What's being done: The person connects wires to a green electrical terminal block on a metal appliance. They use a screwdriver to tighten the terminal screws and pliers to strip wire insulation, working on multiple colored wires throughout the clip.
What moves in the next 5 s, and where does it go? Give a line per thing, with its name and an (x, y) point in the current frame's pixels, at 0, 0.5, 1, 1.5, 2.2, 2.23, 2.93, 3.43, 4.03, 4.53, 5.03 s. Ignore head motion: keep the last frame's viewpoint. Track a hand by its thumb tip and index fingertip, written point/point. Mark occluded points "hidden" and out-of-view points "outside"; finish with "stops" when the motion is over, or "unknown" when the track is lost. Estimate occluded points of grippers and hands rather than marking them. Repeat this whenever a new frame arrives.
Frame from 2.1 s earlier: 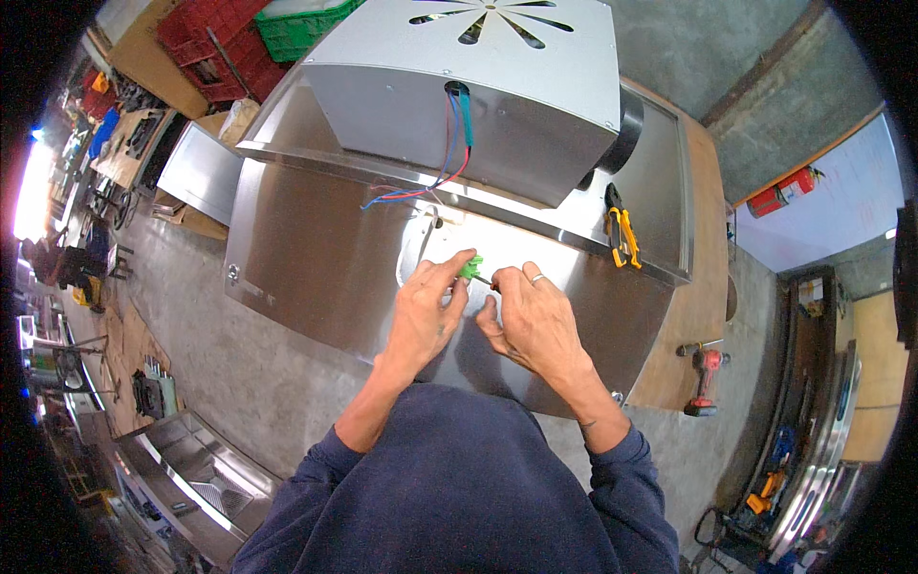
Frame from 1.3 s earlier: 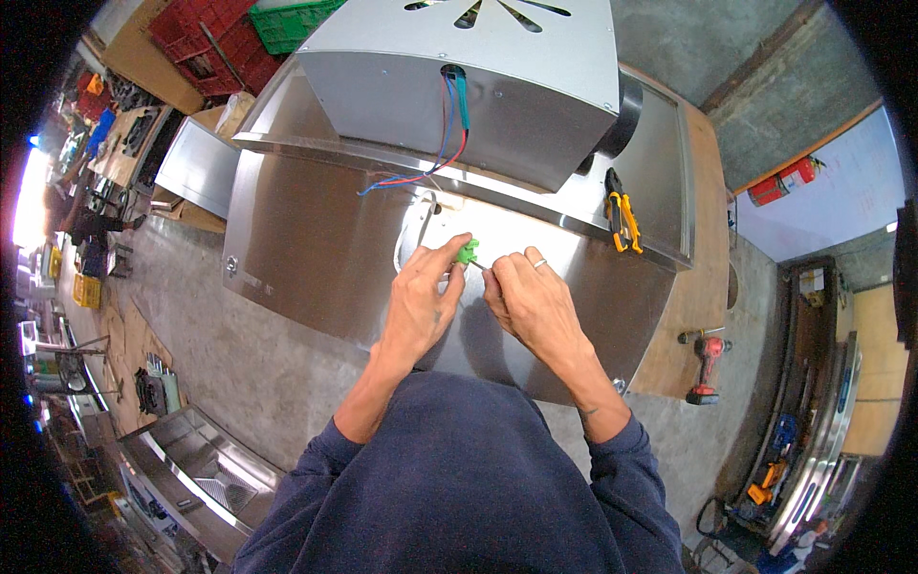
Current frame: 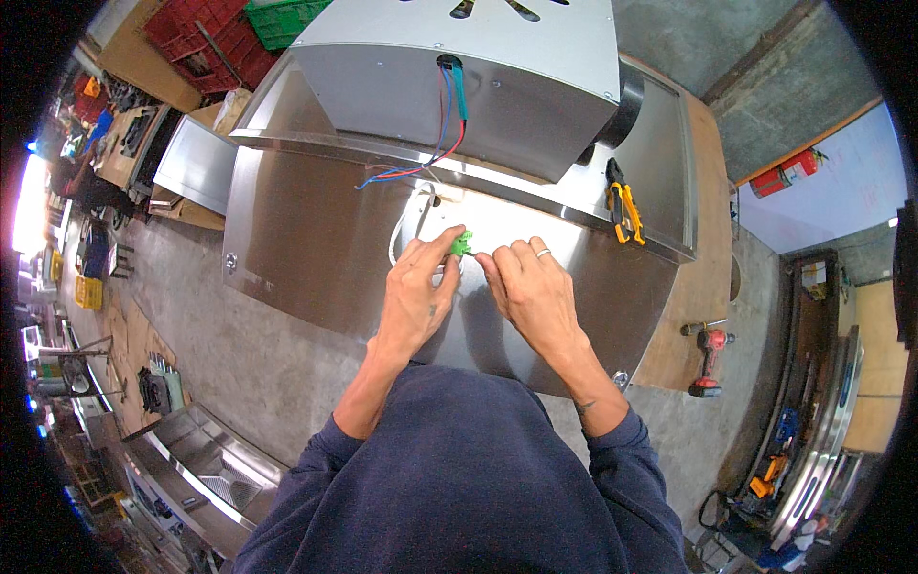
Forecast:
green terminal block: (460, 244) (460, 246) (455, 242) (459, 240) (472, 253) (472, 254) (472, 248) (471, 247) (460, 236) (468, 244) (475, 270)
small screwdriver: (478, 257) (477, 259) (477, 259) (481, 256) (488, 265) (488, 265) (485, 260) (482, 259) (500, 231) (511, 233) (648, 190)
left hand: (455, 261)/(462, 226) (454, 261)/(461, 228) (451, 258)/(457, 224) (455, 259)/(462, 224) (464, 271)/(471, 234) (464, 273)/(472, 235) (462, 265)/(473, 230) (462, 264)/(471, 228) (452, 257)/(455, 215) (457, 262)/(458, 224) (472, 290)/(476, 257)
right hand: (487, 261)/(501, 265) (484, 264)/(499, 263) (481, 270)/(497, 268) (484, 267)/(499, 265) (504, 285)/(495, 267) (503, 285)/(495, 268) (487, 267)/(494, 260) (485, 272)/(487, 262) (475, 234)/(481, 231) (473, 239)/(490, 231) (642, 203)/(650, 198)

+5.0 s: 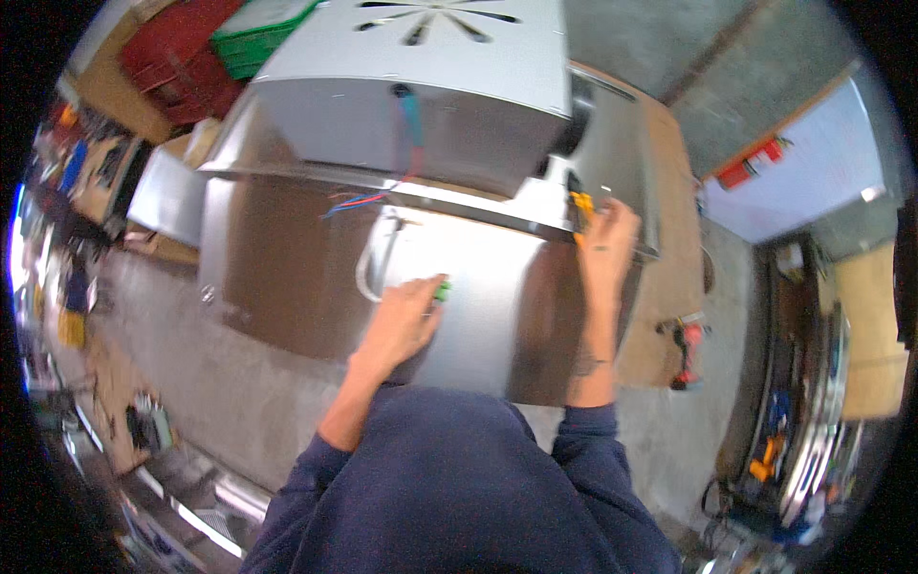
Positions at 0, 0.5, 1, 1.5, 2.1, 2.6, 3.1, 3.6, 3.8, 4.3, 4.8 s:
small screwdriver: (608, 198) (622, 212) stops
yellow and black pliers: (581, 202) (581, 202) (581, 202) (581, 202) (581, 202) (581, 202) (581, 202) (576, 203) (574, 197) (485, 263) (477, 269)
bundle of red and blue wires: (400, 181) (400, 181) (386, 186) (431, 189) (436, 203) (420, 216) (413, 217) (420, 199) (426, 196) (432, 203) (430, 212)
left hand: (441, 309)/(442, 276) (370, 210)/(383, 215) (339, 191)/(343, 187) (444, 220)/(444, 178) (470, 254)/(466, 242) (461, 264)/(461, 252) (466, 260)/(462, 250) (436, 229)/(434, 227) (435, 226)/(434, 222) (449, 238)/(447, 232) (459, 250)/(457, 237)
right hand: (602, 211)/(610, 205) (588, 231)/(595, 215) (493, 272)/(487, 255) (505, 234)/(514, 198) (487, 254)/(481, 244) (480, 266)/(482, 258) (480, 265)/(489, 258) (567, 213)/(594, 203) (570, 212)/(594, 199) (486, 275)/(459, 286) (473, 285)/(454, 281)

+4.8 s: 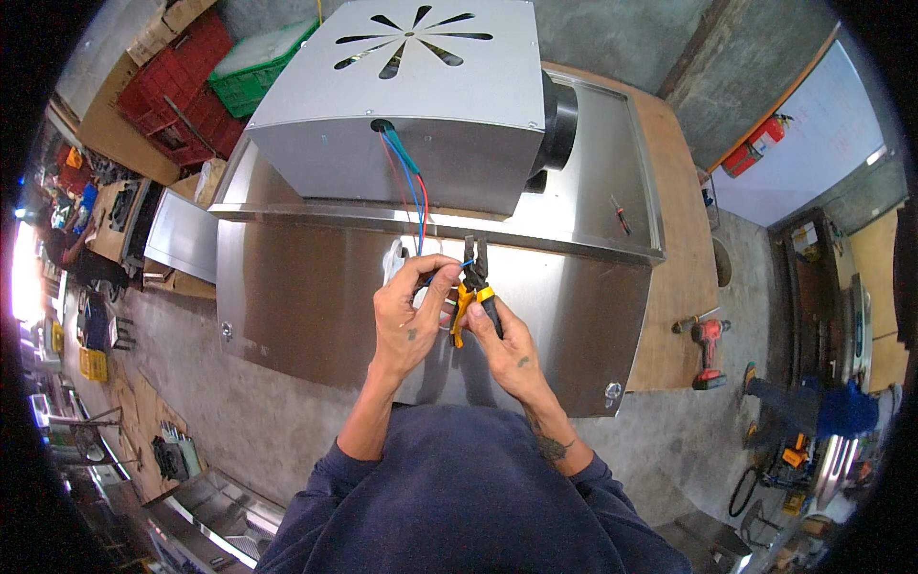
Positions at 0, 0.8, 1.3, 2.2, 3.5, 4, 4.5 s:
yellow and black pliers: (475, 290) (474, 293) (474, 292) (471, 291) (487, 275) (464, 293) (457, 297)
left hand: (454, 274)/(452, 261) (455, 283)/(453, 268) (457, 283)/(453, 269) (453, 280)/(449, 269) (241, 366)/(357, 255) (474, 312)/(439, 294) (465, 312)/(417, 321)
right hand: (471, 307)/(455, 303) (463, 309)/(467, 313) (459, 309)/(469, 318) (459, 306)/(471, 308) (474, 293)/(476, 298) (459, 318)/(465, 307) (455, 329)/(457, 311)

